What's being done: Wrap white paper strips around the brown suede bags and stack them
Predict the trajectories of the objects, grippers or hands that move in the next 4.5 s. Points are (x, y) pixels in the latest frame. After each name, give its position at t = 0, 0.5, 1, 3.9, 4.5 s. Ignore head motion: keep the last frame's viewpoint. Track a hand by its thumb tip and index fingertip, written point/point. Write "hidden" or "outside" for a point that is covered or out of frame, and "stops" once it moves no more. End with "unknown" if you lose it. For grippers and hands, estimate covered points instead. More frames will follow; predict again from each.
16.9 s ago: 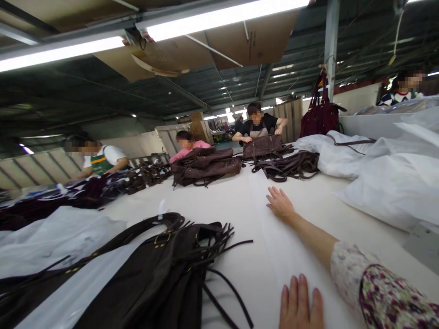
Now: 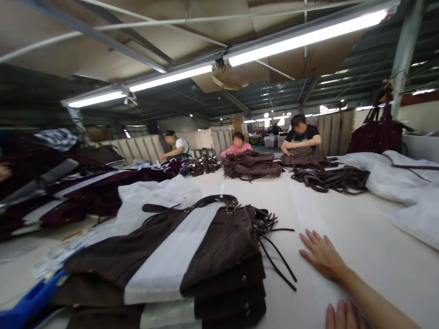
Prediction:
white paper strip: (318, 251) (320, 253) (304, 213) stops
right hand: (301, 249)/(299, 233) (305, 251)/(303, 234) (262, 273)/(243, 226) (242, 211)/(238, 211) (246, 213)/(241, 215)

